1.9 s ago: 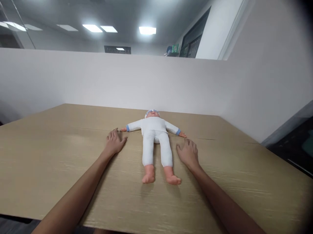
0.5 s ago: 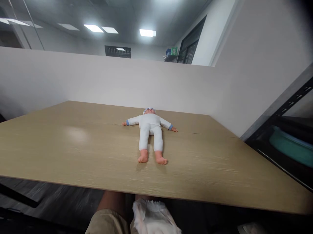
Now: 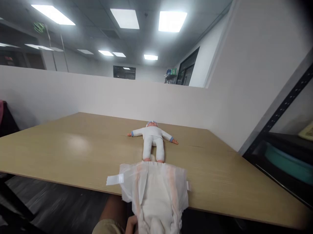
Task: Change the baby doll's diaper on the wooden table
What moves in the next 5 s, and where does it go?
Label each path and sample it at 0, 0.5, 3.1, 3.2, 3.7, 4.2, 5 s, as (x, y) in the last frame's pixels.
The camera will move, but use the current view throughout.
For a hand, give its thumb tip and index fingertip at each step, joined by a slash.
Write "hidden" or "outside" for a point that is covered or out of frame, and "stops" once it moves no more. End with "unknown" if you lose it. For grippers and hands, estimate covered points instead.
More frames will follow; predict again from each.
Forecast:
white disposable diaper: hidden (155, 219) (150, 148) (150, 147) (151, 144) stops

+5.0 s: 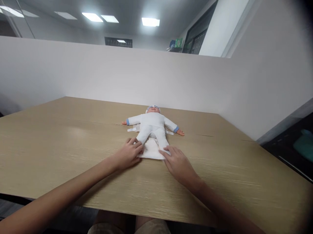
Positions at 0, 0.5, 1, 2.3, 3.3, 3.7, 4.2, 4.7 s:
white disposable diaper: (152, 146) (154, 127) (153, 127) (156, 143) (159, 139) (159, 138) (144, 138) (143, 136)
left hand: (140, 157)/(142, 153) (148, 115)/(146, 117) (149, 121)/(147, 123) (170, 144)/(168, 136) (168, 143)/(169, 128) (140, 137)/(144, 132) (134, 143)/(128, 145) (143, 128)/(134, 137)
right hand: (165, 158)/(159, 153) (164, 119)/(162, 123) unknown

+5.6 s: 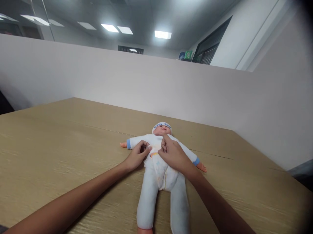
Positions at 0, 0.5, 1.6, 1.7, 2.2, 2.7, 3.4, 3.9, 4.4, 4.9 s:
white disposable diaper: (162, 170) (164, 168) (161, 158) (161, 159) (162, 159) (162, 163) (161, 164) (162, 163) stops
left hand: (153, 146)/(149, 147) (158, 191)/(157, 190) (158, 171)/(150, 173) (157, 171)/(152, 173) (157, 171)/(152, 171) (157, 169)/(148, 161) (157, 168)/(154, 166) (156, 166)/(154, 166) (155, 166)/(153, 165) (136, 157)/(137, 148)
right hand: (163, 150)/(156, 137) (174, 192)/(172, 194) (164, 178)/(164, 175) (165, 178)/(164, 175) (165, 185)/(166, 175) (170, 174)/(177, 173) (171, 176)/(172, 177) (169, 173)/(173, 180) (169, 171)/(172, 175) (190, 176)/(189, 166)

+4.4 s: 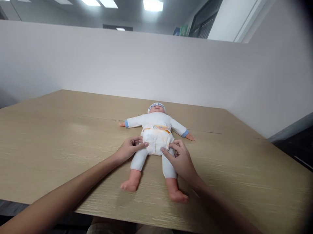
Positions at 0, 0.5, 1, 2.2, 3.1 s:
baby doll in white outfit: (156, 129) (156, 129) (157, 130) hidden outside
white disposable diaper: (156, 140) (157, 140) (156, 142) outside outside
left hand: (150, 144)/(149, 144) (132, 139)/(132, 131) (140, 124)/(138, 119) outside unknown
right hand: (162, 147)/(166, 150) (183, 149)/(182, 142) (173, 128)/(175, 125) outside outside

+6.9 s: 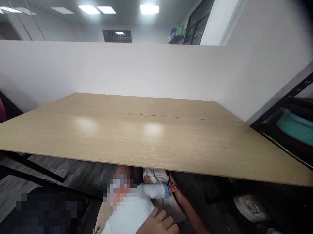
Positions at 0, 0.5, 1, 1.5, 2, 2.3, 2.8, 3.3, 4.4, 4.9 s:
baby doll in white outfit: (142, 222) (143, 222) (137, 219) (157, 222) (161, 166) (159, 145) (157, 120) (157, 114) (156, 110) (156, 110)
white disposable diaper: hidden (157, 176) (157, 176) hidden hidden hidden hidden hidden hidden (164, 204)
left hand: outside/(171, 228) outside/(179, 231) (126, 213)/(128, 193) (120, 201)/(122, 178) (136, 149)/(130, 145) (139, 133)/(132, 131) (142, 114)/(136, 112) (139, 111)/(135, 108) unknown

